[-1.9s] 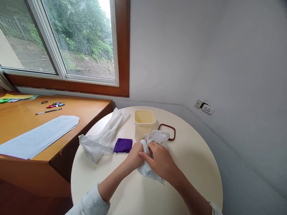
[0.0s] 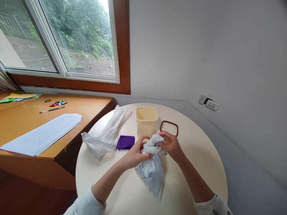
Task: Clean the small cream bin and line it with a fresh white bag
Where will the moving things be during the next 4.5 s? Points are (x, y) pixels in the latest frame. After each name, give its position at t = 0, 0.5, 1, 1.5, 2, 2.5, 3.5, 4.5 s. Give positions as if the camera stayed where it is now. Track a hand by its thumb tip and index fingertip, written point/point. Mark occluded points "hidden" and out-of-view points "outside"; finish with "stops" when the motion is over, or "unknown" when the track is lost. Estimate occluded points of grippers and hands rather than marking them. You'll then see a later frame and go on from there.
small filled white trash bag: (151, 167) (150, 173) (151, 171) (158, 165) (161, 162) (165, 150) (161, 143) (177, 111)
left hand: (154, 156)/(152, 140) (154, 158)/(149, 161) (154, 155)/(149, 159) (151, 148)/(151, 144) (149, 140)/(151, 140) (166, 155)/(152, 136) (155, 143)/(160, 141) (158, 150)/(156, 140)
right hand: (157, 141)/(157, 138) (170, 136)/(165, 134) (171, 133)/(165, 132) (157, 152)/(154, 147) (158, 148)/(155, 148) (172, 138)/(165, 139) (166, 148)/(167, 132) (179, 110)/(183, 107)

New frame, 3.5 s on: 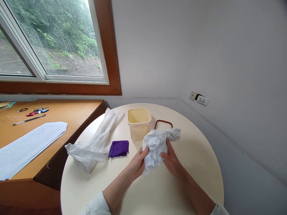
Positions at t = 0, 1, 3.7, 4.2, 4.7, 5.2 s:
small filled white trash bag: (156, 147) (170, 110) (161, 114) stops
purple cloth: (119, 149) (119, 149) (119, 149) (119, 149) (119, 150) (136, 159)
brown square bin rim: (164, 127) (164, 127) (164, 127) (165, 130) (170, 135) (178, 144)
left hand: (149, 147)/(155, 144) (153, 155)/(151, 143) (143, 150)/(140, 152) (130, 138)/(129, 145) (123, 142)/(124, 139) (132, 157)/(131, 153)
right hand: (161, 152)/(162, 134) (173, 109)/(176, 105) unknown

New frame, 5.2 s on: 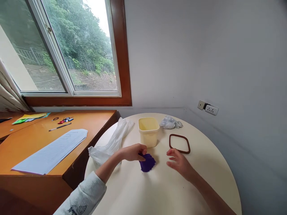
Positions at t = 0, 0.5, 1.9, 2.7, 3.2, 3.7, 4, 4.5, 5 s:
small cream bin: (148, 131) (148, 131) (155, 147) (157, 150) (157, 154) (158, 155) (158, 153) (159, 154) (162, 152)
purple cloth: (147, 162) (157, 168) (174, 139) (150, 154) (150, 156) (150, 158) (150, 160) (155, 168) (156, 155)
left hand: (143, 161)/(143, 157) (152, 156)/(148, 154) (155, 168)/(148, 141) (159, 170)/(150, 150) (157, 170)/(152, 153) (158, 170)/(152, 151) (157, 167)/(153, 149) (154, 162)/(153, 149) (158, 162)/(157, 145)
right hand: (168, 161)/(167, 154) (160, 166)/(156, 163) (174, 138)/(173, 135) (152, 151)/(149, 146) unknown

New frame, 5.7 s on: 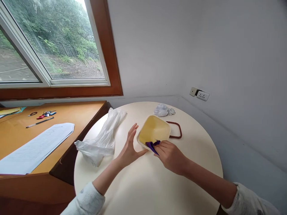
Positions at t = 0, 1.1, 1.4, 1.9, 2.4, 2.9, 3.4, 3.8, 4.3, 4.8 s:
small cream bin: (153, 134) (151, 141) (151, 140) (155, 142) (153, 141) (155, 137) (150, 130) (147, 132) (151, 140) (151, 137)
purple cloth: (152, 146) (145, 139) (149, 144) (159, 143) (149, 138) (156, 148) (147, 138) (141, 142) (145, 139) (148, 137)
left hand: (147, 150)/(137, 129) (148, 150)/(148, 143) (148, 148)/(147, 140) (151, 150)/(154, 144) (149, 150)/(150, 140) (149, 154)/(146, 125) (148, 146)/(131, 126) (145, 143)/(130, 129) (152, 152)/(146, 138) (151, 149)/(142, 134)
right hand: (156, 152)/(154, 153) (145, 148)/(145, 149) (152, 149)/(150, 153) (162, 152)/(161, 154) (150, 146)/(151, 151) (164, 155)/(161, 157) (150, 142)/(149, 145) (142, 145)/(144, 151) (147, 150)/(146, 153) (151, 147)/(149, 148)

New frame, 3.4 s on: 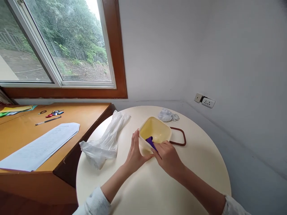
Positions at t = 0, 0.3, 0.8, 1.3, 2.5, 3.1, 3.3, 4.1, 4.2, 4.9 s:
small cream bin: (155, 135) (152, 137) (155, 145) (155, 143) (153, 142) (150, 139) (148, 137) (142, 137) (143, 135) (142, 134)
purple cloth: (151, 143) (145, 147) (149, 144) (151, 142) hidden (160, 152) (174, 139) (133, 120) (129, 124) (149, 146)
left hand: (151, 152)/(136, 130) (149, 148)/(135, 133) (155, 158)/(150, 144) (154, 155)/(147, 139) (149, 152)/(145, 138) (149, 152)/(137, 131) (148, 152)/(133, 129) (144, 153)/(126, 126) (144, 150)/(129, 125) (144, 149)/(127, 123)
right hand: (154, 148)/(153, 150) (145, 150)/(147, 156) (150, 155)/(149, 159) (154, 153)/(152, 153) (144, 151)/(142, 149) (164, 149)/(165, 155) (177, 135)/(177, 140) (139, 122)/(134, 118) (134, 128)/(128, 124) (153, 142)/(154, 147)

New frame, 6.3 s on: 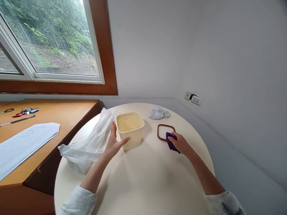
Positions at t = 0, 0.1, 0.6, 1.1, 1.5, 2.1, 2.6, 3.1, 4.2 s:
purple cloth: (172, 142) (171, 141) (168, 153) (163, 184) (158, 144) (137, 153) (134, 178) (162, 159) (175, 186)
brown square bin rim: (166, 133) (166, 133) (164, 140) (150, 164) (149, 165) (145, 167) (145, 166) (145, 165) (148, 171)
left hand: (129, 136)/(113, 121) (128, 136)/(112, 121) (137, 153)/(137, 145) (145, 159)/(146, 144) (144, 152)/(146, 146) (134, 143)/(141, 148) (139, 154)/(141, 145) (138, 157)/(141, 145) (140, 162)/(141, 149)
right hand: (168, 137)/(168, 139) (168, 140)/(169, 139) (165, 150)/(165, 151) (159, 181)/(158, 181) (162, 144)/(158, 143) (140, 162)/(130, 153) (149, 190)/(132, 192) (170, 158)/(165, 157) (169, 183)/(164, 172)

